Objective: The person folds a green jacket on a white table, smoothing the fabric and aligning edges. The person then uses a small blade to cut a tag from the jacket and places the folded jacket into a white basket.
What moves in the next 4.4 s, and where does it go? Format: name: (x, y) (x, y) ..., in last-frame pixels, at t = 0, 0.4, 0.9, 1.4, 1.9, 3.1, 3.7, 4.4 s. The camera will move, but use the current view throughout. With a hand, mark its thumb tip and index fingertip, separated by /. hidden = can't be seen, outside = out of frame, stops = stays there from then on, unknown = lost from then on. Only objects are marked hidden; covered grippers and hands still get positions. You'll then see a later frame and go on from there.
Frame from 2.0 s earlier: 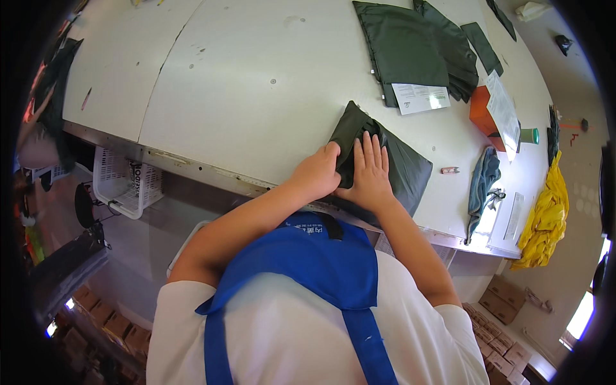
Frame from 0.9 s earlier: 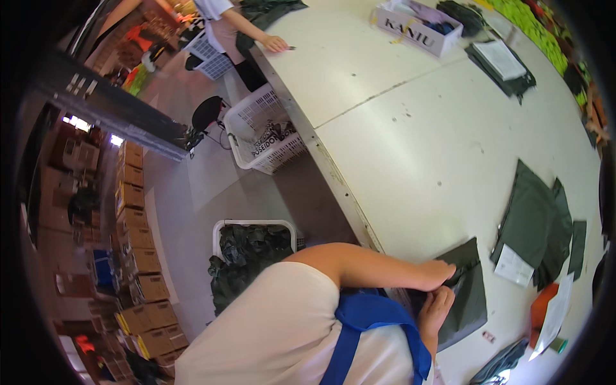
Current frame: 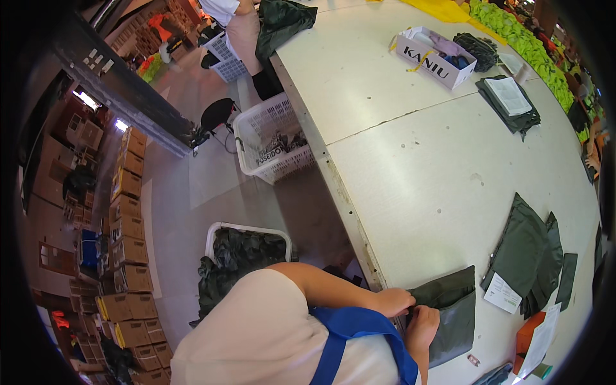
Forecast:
dark green zip pouch: (445, 316) (450, 319) (437, 315) (426, 326) outside hidden hidden hidden
green rain jacket: hidden hidden hidden hidden hidden (272, 279) (246, 279) (243, 291)
left hand: (406, 314)/(407, 308) (422, 313)/(424, 307) (388, 312)/(389, 309) (416, 297)/(418, 282) outside (287, 295)/(276, 276) (243, 301)/(245, 301) (230, 264)/(207, 240)
right hand: (416, 313)/(417, 312) (433, 311)/(432, 310) (445, 301)/(447, 296) (443, 304)/(450, 304) outside (360, 327)/(361, 318) (312, 297)/(324, 289) (273, 333)/(287, 329)

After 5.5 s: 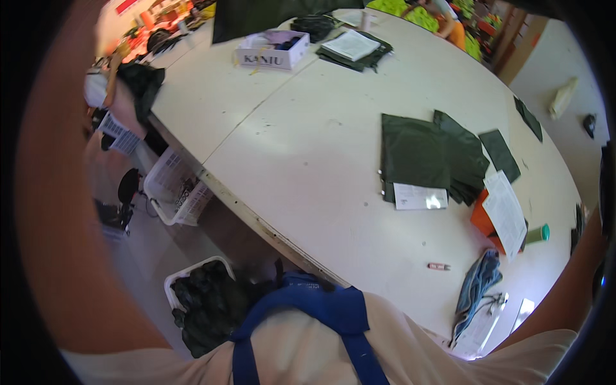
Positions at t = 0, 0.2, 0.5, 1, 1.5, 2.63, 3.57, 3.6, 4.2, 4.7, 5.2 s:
green rain jacket: (269, 12) (434, 56) (380, 125) (380, 147) (355, 148) (332, 158) (350, 166) (350, 167) (355, 175) (350, 178) (357, 181)
right hand: (556, 91)/(559, 77) (541, 107)/(545, 99) (453, 181)/(448, 169) (366, 148)/(379, 149) (357, 238)/(357, 225) (324, 188)/(321, 177) (375, 261)/(374, 252) (375, 259)/(374, 251) (302, 278)/(308, 267) (344, 269)/(345, 266) (391, 253)/(402, 253)

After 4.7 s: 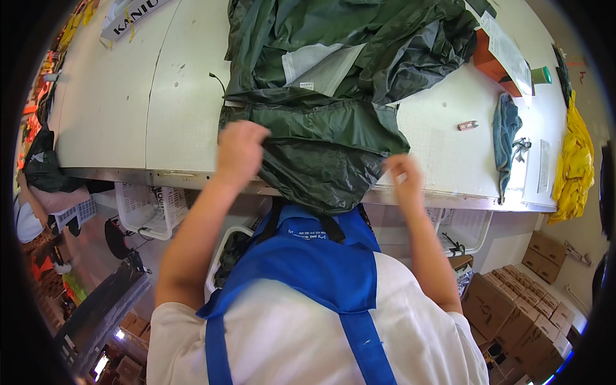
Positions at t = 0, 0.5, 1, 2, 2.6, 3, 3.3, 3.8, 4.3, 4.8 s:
green rain jacket: (337, 58) (342, 58) (337, 53) (346, 47) (344, 49) (343, 51) (342, 49) (341, 48) (359, 41) (363, 25)
left hand: (254, 144)/(262, 135) (328, 191)/(338, 160) (250, 160)/(229, 149) (305, 165)/(308, 149) (306, 175)/(321, 152) (319, 186)/(321, 169) (313, 171)/(316, 158) (318, 153)/(315, 150) (317, 154)/(313, 151) (310, 149)/(309, 143)
right hand: (383, 174)/(382, 169) (422, 130)/(434, 126) (308, 202)/(302, 172) (335, 184)/(321, 169) (343, 173)/(344, 162) (342, 152)/(352, 144) (332, 168)/(338, 154) (391, 121)/(392, 105) (366, 129)/(365, 126) (313, 169)/(314, 162)

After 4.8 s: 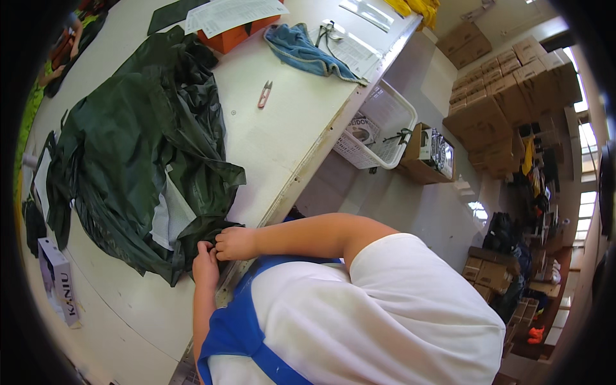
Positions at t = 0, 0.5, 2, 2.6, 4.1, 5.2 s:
green rain jacket: (140, 159) (137, 159) (141, 186) (145, 190) (151, 184) (151, 189)
left hand: (215, 251)/(211, 249) (202, 250)/(200, 248) (190, 259)/(186, 252) (186, 268)/(183, 259) (227, 227)/(221, 217) (231, 227)/(227, 230)
right hand: (230, 258)/(225, 254) (217, 248)/(211, 240) (217, 226)/(210, 225) (224, 227)/(217, 219) (226, 217)/(224, 210) (236, 223)/(230, 218)

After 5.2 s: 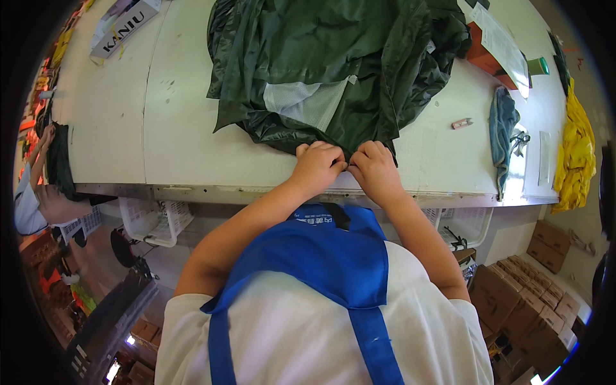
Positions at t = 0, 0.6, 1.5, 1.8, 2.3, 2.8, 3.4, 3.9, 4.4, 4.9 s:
green rain jacket: (327, 58) (329, 56) (326, 49) (336, 66) (329, 77) (328, 87) (323, 78) (313, 82) (324, 91) (329, 95)
small pink thread snips: (461, 123) (461, 123) (461, 123) (461, 123) (468, 126) (468, 124) (286, 135) (267, 142) (411, 130) (412, 195)
left hand: (343, 166)/(339, 164) (307, 147)/(306, 143) (271, 120)/(273, 115) (234, 126)/(244, 120) (254, 170)/(249, 133) (242, 175)/(235, 133) (242, 191)/(268, 141) (237, 195)/(267, 144) (225, 187)/(240, 144) (349, 203)/(356, 171)
right hand: (353, 170)/(356, 163) (342, 166)/(347, 148) (346, 171)/(350, 165) (376, 182)/(377, 173) (462, 128)/(473, 131) (462, 129)/(459, 128) (292, 148)/(285, 119) (277, 155)/(265, 128) (386, 133)/(389, 125) (391, 207)/(392, 192)

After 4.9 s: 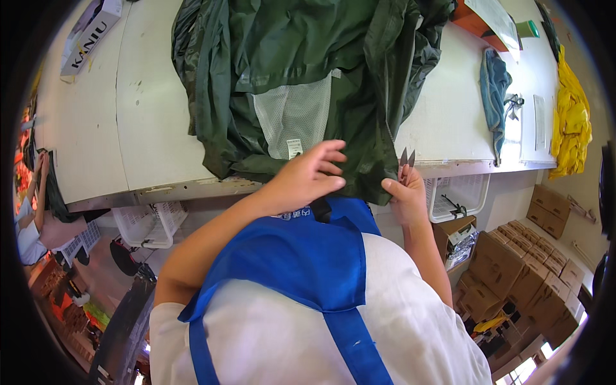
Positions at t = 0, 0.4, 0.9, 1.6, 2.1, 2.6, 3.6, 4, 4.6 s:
green rain jacket: (303, 67) (305, 67) (302, 72) (303, 68) (305, 69) (305, 72) (304, 72) (305, 67) (326, 41)
small pink thread snips: (405, 167) (403, 176) (384, 160) (380, 157) (396, 166) (416, 148) (406, 173) (417, 153) (495, 141)
left hand: (336, 181)/(341, 145) (361, 175)/(364, 154) (336, 149)/(333, 150) (334, 141)/(332, 146) (355, 170)/(349, 167) (348, 175)/(351, 173) (345, 171)/(358, 169) (346, 173)/(353, 172) (226, 110)/(211, 104)
right hand: (384, 181)/(384, 164) (393, 179)/(374, 168) (358, 161)/(363, 146) (362, 159)/(361, 158) (368, 162)/(370, 150) (390, 155)/(390, 159) (387, 174)/(401, 156) (396, 155)/(402, 141) (485, 137)/(480, 137)

